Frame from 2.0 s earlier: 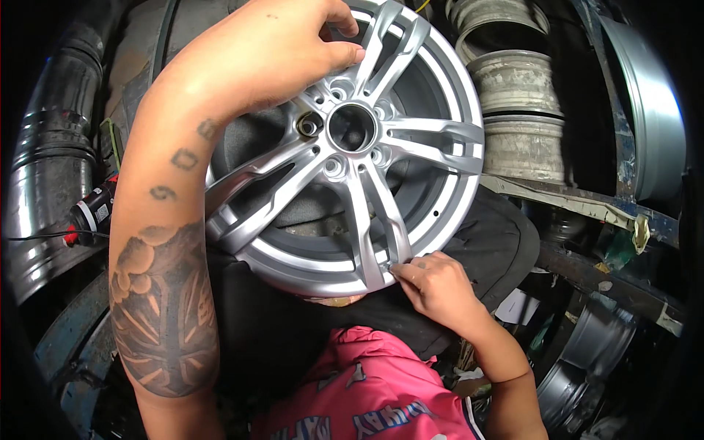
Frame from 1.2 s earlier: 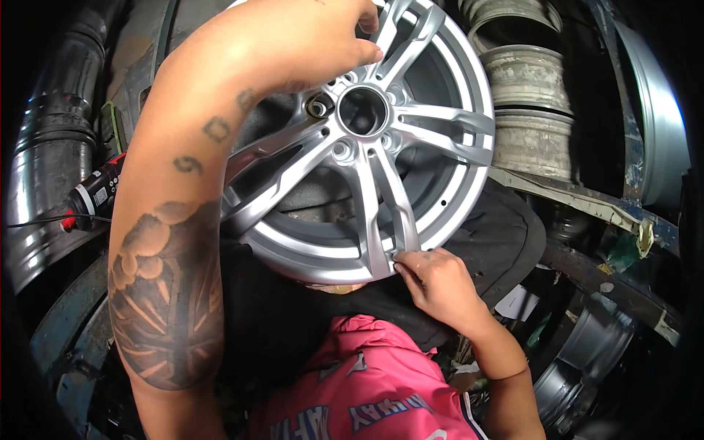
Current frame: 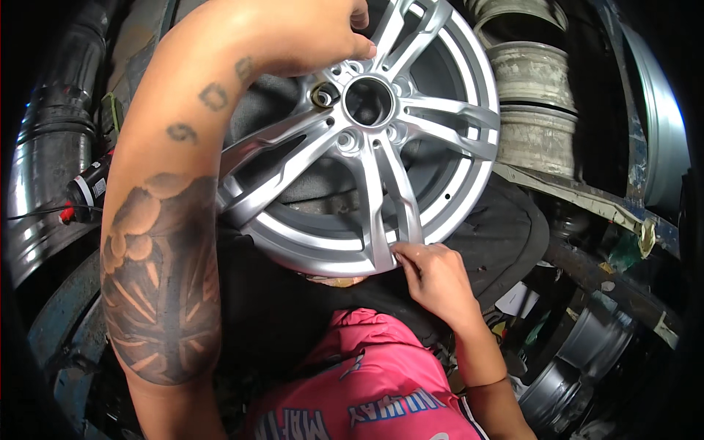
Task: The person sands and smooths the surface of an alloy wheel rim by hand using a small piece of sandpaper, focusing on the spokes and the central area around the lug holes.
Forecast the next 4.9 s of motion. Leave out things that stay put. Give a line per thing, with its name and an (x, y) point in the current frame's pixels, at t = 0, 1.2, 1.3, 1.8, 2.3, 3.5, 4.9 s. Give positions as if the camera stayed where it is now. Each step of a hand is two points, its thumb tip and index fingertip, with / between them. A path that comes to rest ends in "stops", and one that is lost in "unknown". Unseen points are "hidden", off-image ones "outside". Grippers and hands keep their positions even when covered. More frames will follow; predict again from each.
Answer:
small grey and yellow sandpaper piece: (394, 252) (389, 248) (390, 246) (391, 248) (383, 245) (386, 247) (401, 194)
left hand: (380, 42)/(361, 24) (357, 62)/(345, 36) (361, 72)/(351, 44) (334, 108)/(330, 68) (364, 326)/(362, 314) (357, 312)/(371, 300) (280, 182)/(273, 115)
right hand: (406, 263)/(401, 253) (411, 263)/(399, 250) (409, 261)/(397, 249) (410, 262)/(399, 249) (400, 259)/(389, 248) (401, 261)/(395, 247) (413, 192)/(400, 181)

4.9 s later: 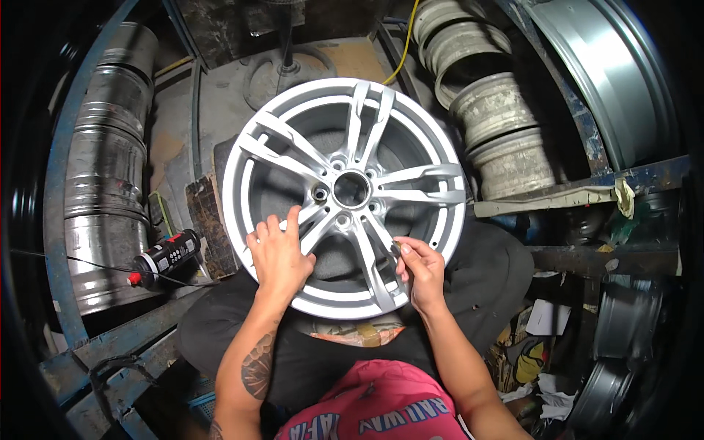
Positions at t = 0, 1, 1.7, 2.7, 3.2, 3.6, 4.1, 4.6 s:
silver twin-spoke alloy wheel: (351, 190) (348, 170) stops
small grey and yellow sandpaper piece: (396, 251) (371, 276) (372, 281) (404, 263) (377, 283) (377, 283) (368, 275) (372, 274)
left hand: (306, 257)/(293, 209) (338, 257)/(339, 208) (344, 267)/(332, 219) (349, 251)/(346, 253) (365, 265)/(373, 270) (369, 283)/(377, 260) (362, 247)/(373, 247) (367, 253)/(369, 255)
right hand: (404, 246)/(394, 241) (383, 283)/(376, 274) (384, 289)/(376, 282) (398, 276)/(391, 267) (382, 297)/(370, 286) (389, 301)/(379, 285) (382, 272)/(385, 261) (384, 259)/(382, 253)

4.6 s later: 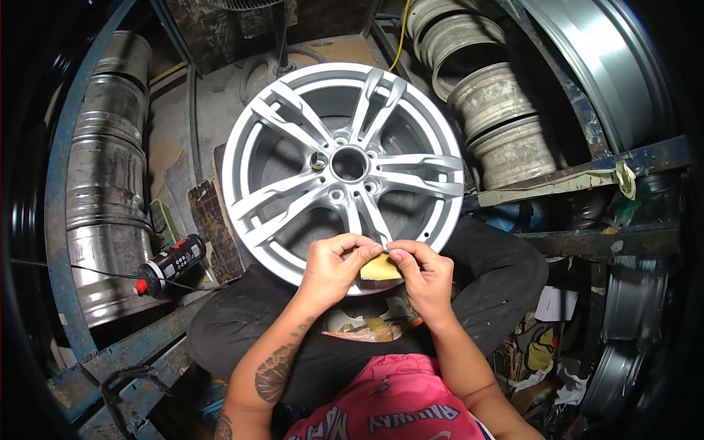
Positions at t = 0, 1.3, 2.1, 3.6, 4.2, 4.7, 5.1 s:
small grey and yellow sandpaper piece: (380, 267) (382, 274) (386, 259) (389, 263) (399, 268) (405, 264) (386, 251)
left hand: (374, 247)/(376, 249) (377, 264)/(375, 262) (375, 269)/(375, 260) (392, 284)/(386, 237) (397, 291)/(400, 244) (399, 288)/(399, 239) (387, 268)/(384, 239)
right hand: (391, 252)/(389, 245) (392, 267)/(387, 261) (390, 259)/(389, 251) (391, 260)/(391, 253) (403, 255)/(400, 249) (408, 251)/(420, 237) (390, 260)/(404, 236)

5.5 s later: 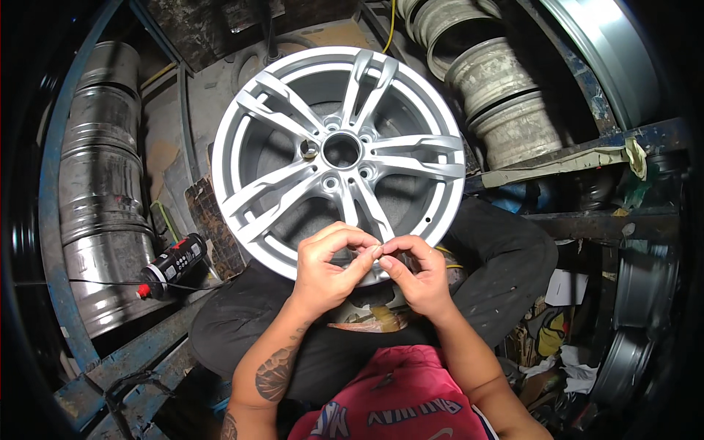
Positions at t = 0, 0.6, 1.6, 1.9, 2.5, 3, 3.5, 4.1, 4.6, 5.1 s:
small grey and yellow sandpaper piece: (378, 252) (389, 220) (386, 212) (384, 209) (397, 211) (382, 231) (393, 254) (386, 267) stops
left hand: (374, 249)/(373, 243) outside outside outside (379, 311)/(374, 305) (377, 231)/(376, 233) (382, 228)/(377, 236) (370, 223)/(368, 222) (371, 231)/(373, 225) (374, 229)/(374, 224)
right hand: (380, 261)/(383, 251) (390, 230)/(391, 223) (385, 222)/(387, 217) (384, 226)/(386, 217) (396, 225)/(398, 216) (384, 243)/(386, 233) (403, 259)/(398, 246) (406, 274)/(399, 270) stops

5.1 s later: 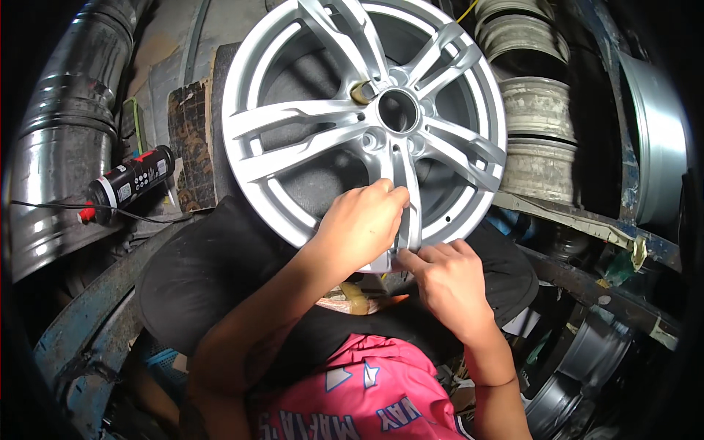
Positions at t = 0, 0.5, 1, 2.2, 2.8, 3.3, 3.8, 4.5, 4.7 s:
right hand: (416, 276)/(413, 263) (414, 275)/(407, 261) (411, 273)/(408, 265) (410, 270)/(410, 264) (400, 266)/(405, 262) stops

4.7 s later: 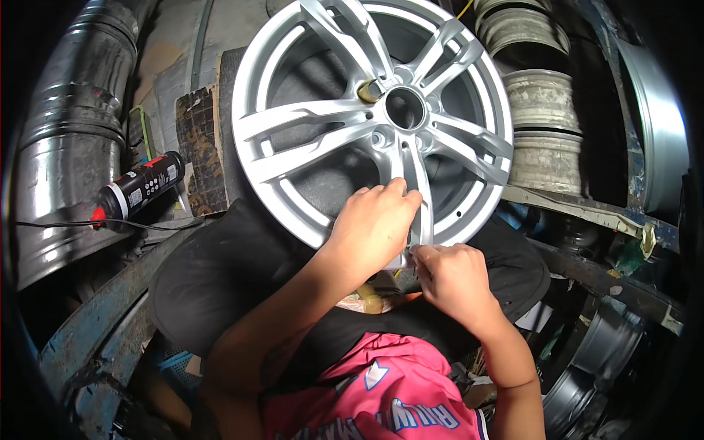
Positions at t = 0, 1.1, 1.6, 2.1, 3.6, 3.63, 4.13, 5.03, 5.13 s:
small grey and yellow sandpaper piece: (411, 254) (403, 252) (401, 254) (403, 254) (440, 232) (438, 230) (431, 238) (404, 248) (406, 249)
right hand: (414, 264)/(418, 257) (417, 265)/(414, 256) (416, 276)/(413, 268) (420, 273)/(414, 263) (450, 243)/(445, 235) (448, 243)/(443, 233) (437, 254)/(434, 239) (420, 264)/(412, 256) (423, 267)/(415, 258)

